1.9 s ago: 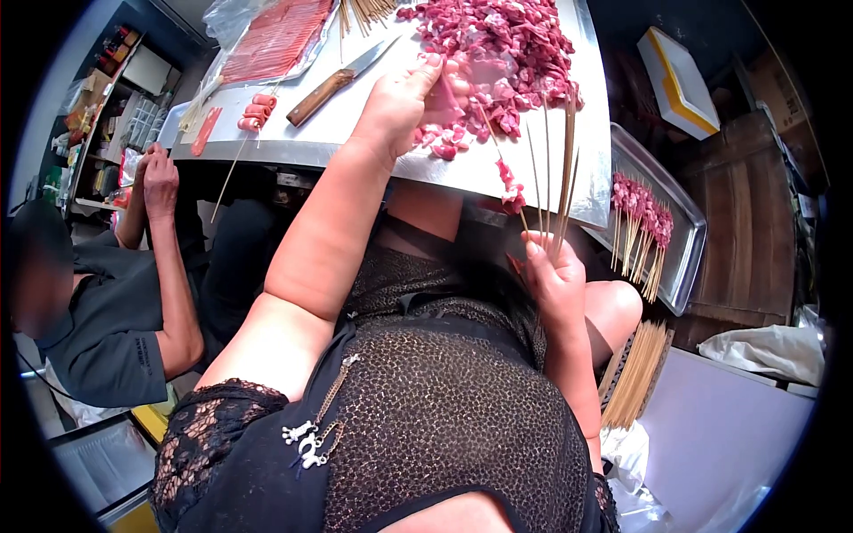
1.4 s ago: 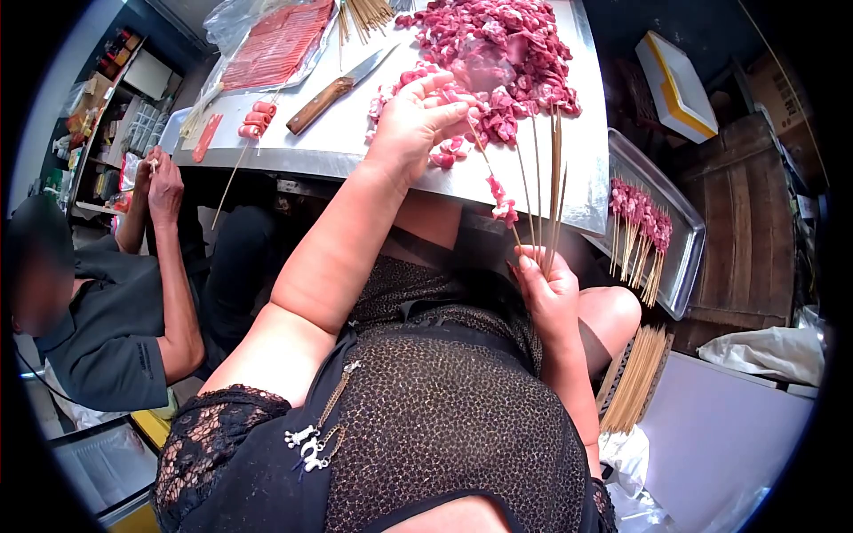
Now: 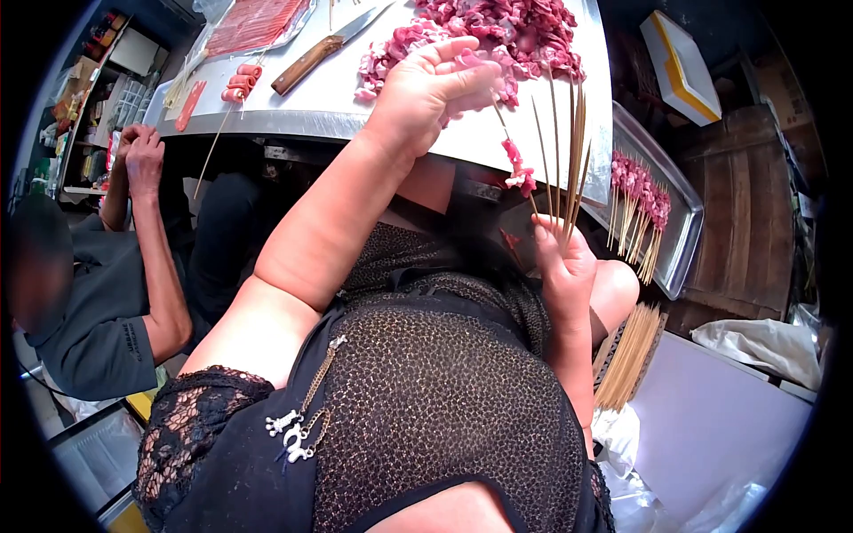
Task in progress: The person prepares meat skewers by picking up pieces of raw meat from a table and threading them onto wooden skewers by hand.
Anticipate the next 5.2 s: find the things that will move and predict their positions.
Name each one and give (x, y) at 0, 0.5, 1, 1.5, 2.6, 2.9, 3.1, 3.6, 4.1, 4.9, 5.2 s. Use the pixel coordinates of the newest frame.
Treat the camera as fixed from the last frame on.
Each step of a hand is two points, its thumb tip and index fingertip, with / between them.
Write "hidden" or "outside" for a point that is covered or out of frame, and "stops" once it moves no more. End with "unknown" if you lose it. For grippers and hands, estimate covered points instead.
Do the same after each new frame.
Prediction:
bundle of wooden skewers: (576, 173) (591, 166) (585, 175) (587, 182) (595, 165) (612, 167) (592, 169) (627, 176) (629, 176) (572, 164) (560, 157)
wooden meat skewer: (524, 181) (526, 176) (527, 184) (535, 187) (531, 168) (540, 166) (527, 171) (563, 168) (576, 166) stops
wooden meat skewer: hidden hidden hidden hidden hidden hidden hidden hidden hidden (534, 154) (518, 145)
strip of raw meat: (480, 64) (501, 94) (494, 99) (505, 110) (520, 129) (524, 113) (515, 108) (557, 106) (569, 98) hidden hidden
red piece of raw meat: hidden hidden hidden hidden hidden hidden hidden hidden hidden (497, 52) (457, 34)
left hand: (482, 68)/(475, 45) (509, 96)/(506, 76) (475, 67)/(495, 72) (487, 80)/(510, 86) (514, 103)/(533, 115) (514, 100)/(548, 124) (516, 96)/(542, 116) (540, 95)/(577, 127) (581, 111)/(586, 114) (493, 52)/(495, 54) (444, 36)/(469, 48)
right hand: (541, 230)/(537, 219) (540, 227)/(534, 215) (542, 234)/(538, 223) (553, 235)/(548, 224) (546, 226)/(540, 214) (552, 228)/(546, 215) (540, 231)/(535, 218) (565, 225)/(559, 213) (573, 220)/(569, 208) (539, 218)/(523, 227) (530, 208)/(519, 202)

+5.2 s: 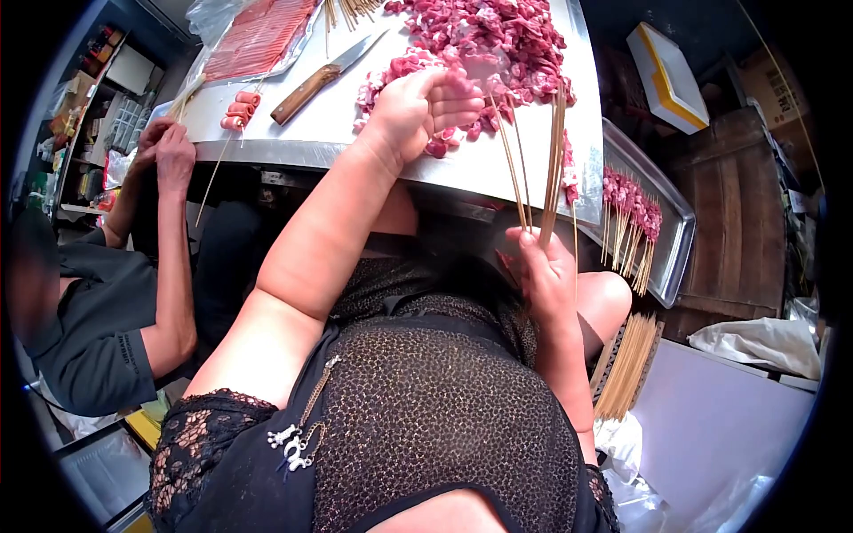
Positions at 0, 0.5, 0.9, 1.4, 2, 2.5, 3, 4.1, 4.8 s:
bundle of wooden skewers: (553, 184) (567, 187) (549, 183) (554, 183) (559, 182) (560, 182) (570, 183) (538, 198) (552, 201)
wooden meat skewer: (513, 173) (511, 177) (498, 180) (499, 181) (501, 183) (503, 185) (517, 188) (496, 200) (499, 196)
red piece of raw meat: (453, 67) (473, 89) (473, 105) (460, 98) (469, 116) (475, 121) (508, 147) (491, 189) (494, 183)
left hand: (440, 69)/(465, 80) (457, 98)/(465, 81) (468, 101)/(478, 86) (460, 90)/(465, 82) (470, 105)/(474, 94) (466, 112)/(481, 122) (488, 136)/(508, 148) (460, 128)/(470, 110) (459, 124)/(479, 125)

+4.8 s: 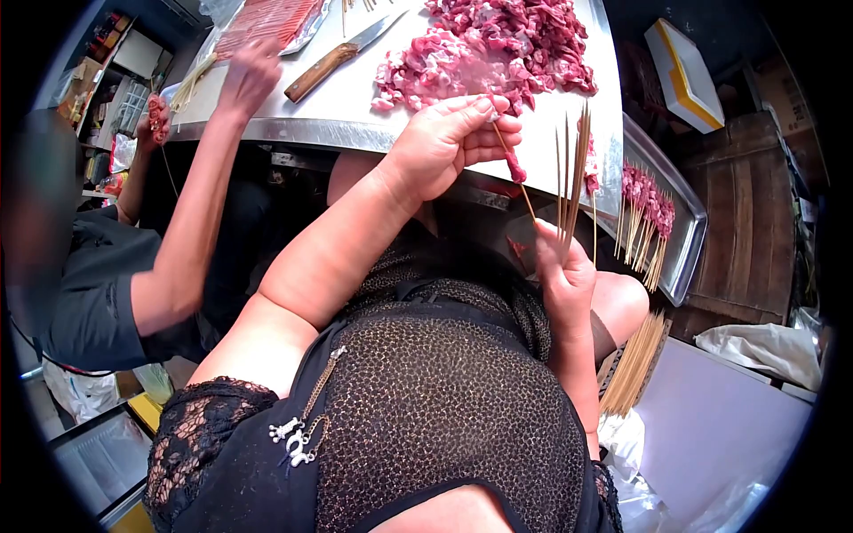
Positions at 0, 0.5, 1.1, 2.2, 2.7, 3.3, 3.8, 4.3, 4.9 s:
bundle of wooden skewers: (574, 189) (579, 183) (579, 179) (547, 189) (569, 182) (574, 179) (503, 194) (606, 183) (593, 186)
wooden meat skewer: (521, 181) (525, 177) (522, 160) (501, 182) (508, 173) (512, 169) (475, 179) (556, 184) (548, 186)
red piece of raw meat: (516, 168) (522, 163) (520, 152) (497, 177) (505, 166) (509, 159) hidden hidden hidden
small piece of white fat: (490, 111) (517, 140) (515, 135) (488, 162) (499, 150) hidden hidden hidden hidden
pink piece of raw meat: hidden hidden (398, 75) (469, 116) (485, 110) (506, 137) (530, 144) (552, 150) (543, 154)
left hand: (484, 105)/(504, 107) (511, 132)/(529, 132) (400, 91)/(402, 88) (466, 105)/(466, 74) (476, 93)/(496, 97) (498, 121)/(512, 119) (459, 97)/(481, 105) (508, 111)/(484, 109) (478, 85)/(491, 80)
right hand: (538, 243)/(536, 223) (532, 233)/(532, 213) (535, 227)/(532, 204) (530, 239)/(525, 221) (526, 235)/(524, 216) (528, 229)/(523, 210) (503, 246)/(502, 227) (557, 228)/(552, 206) (551, 229)/(547, 209)

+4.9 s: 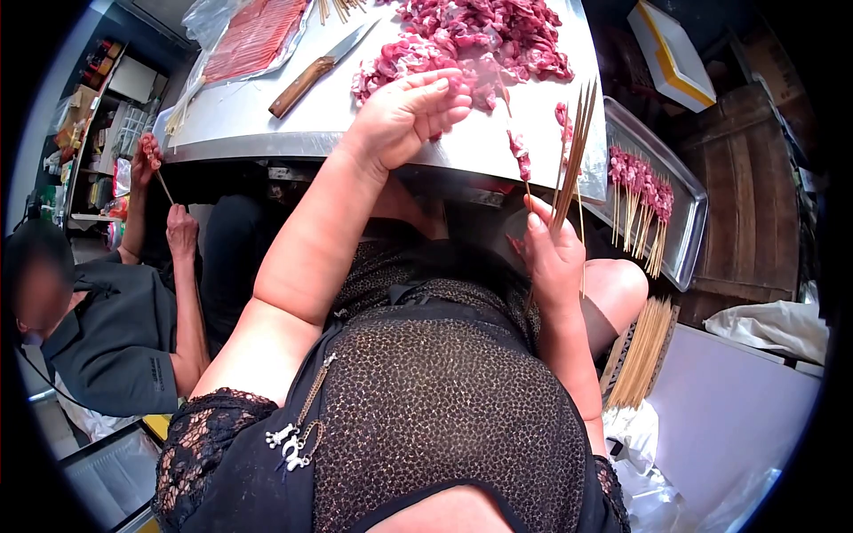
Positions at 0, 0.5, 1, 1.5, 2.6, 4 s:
bundle of wooden skewers: (572, 171) (580, 169) (570, 174) (569, 180) (555, 195) (570, 202)
wooden meat skewer: (525, 176) (532, 174) (524, 175) (513, 191) (517, 205) (526, 199)
pink piece of raw meat: (517, 144) (524, 141) (516, 143) (499, 162) hidden hidden
strip of raw meat: hidden hidden (401, 125) (459, 107) (474, 94) (500, 126)
left hand: (442, 83)/(457, 76) (403, 81)/(413, 81) (398, 131)/(392, 122) (452, 114)/(458, 113) (468, 89)/(487, 91) (491, 114)/(514, 119)
right hand: (531, 219)/(527, 199) (537, 218)/(533, 198) (531, 219)/(526, 199) (525, 236)/(519, 216) (531, 251)/(526, 232) (536, 249)/(534, 230)

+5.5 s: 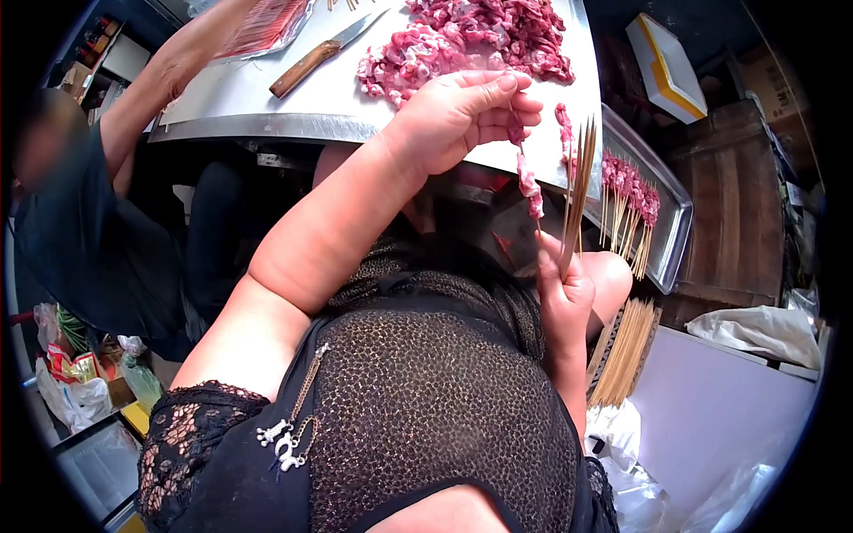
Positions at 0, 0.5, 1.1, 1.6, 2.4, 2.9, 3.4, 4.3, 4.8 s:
bundle of wooden skewers: (576, 207) (573, 216) (542, 215) (531, 205) (689, 275) (623, 177) (538, 271) (510, 145) (523, 163)
wooden meat skewer: (534, 204) (520, 220) (494, 190) (483, 194) (640, 247) (595, 179) stops
strip of raw meat: (514, 117) (505, 147) (491, 140) hidden hidden hidden hidden hidden hidden
pale piece of raw meat: hidden hidden hidden hidden hidden hidden (435, 58) (404, 58) (431, 74)
left hand: (505, 78)/(527, 86) (497, 97)/(525, 114) (481, 98)/(504, 110) (487, 100)/(512, 117) (450, 46)/(464, 54) (383, 99)/(377, 91) (423, 60)/(433, 51) (395, 53)/(415, 54) (426, 63)/(438, 60)
right hand: (542, 256)/(540, 237) (530, 270)/(524, 250) (506, 236)/(495, 223) (493, 247)/(486, 231) (625, 295)/(624, 274) (633, 239)/(633, 228) (514, 318)/(500, 312) (488, 207)/(477, 207) (496, 217)/(499, 215)

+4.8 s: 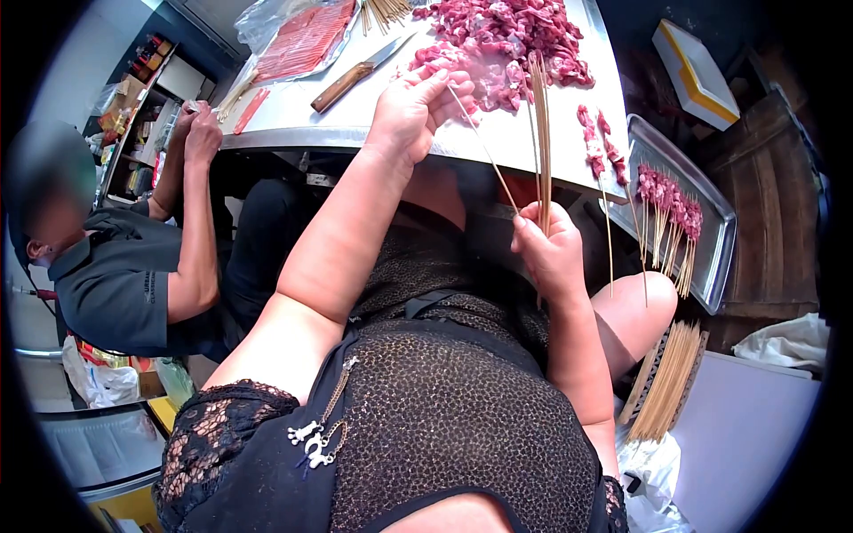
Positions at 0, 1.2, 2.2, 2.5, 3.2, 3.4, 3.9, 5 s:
bundle of wooden skewers: (544, 163) (535, 163) (548, 168) (552, 170) (549, 172) (548, 173) (545, 175) (529, 207)
wooden skewer: (492, 163) (491, 159) (501, 165) (504, 167) (500, 168) (498, 168) (495, 167) (489, 181)
pale piece of raw meat: (448, 83) (454, 84) (460, 103) (464, 107) (451, 106) (457, 104) (459, 105) (463, 109)
left hand: (441, 73)/(454, 70) (445, 76)/(457, 74) (445, 95)/(449, 81) (457, 114)/(463, 94) (433, 92)/(454, 91) (439, 91)/(459, 91) (448, 99)/(467, 99) (453, 100)/(482, 105)
right hand: (520, 219)/(523, 218) (512, 223)/(509, 207) unknown

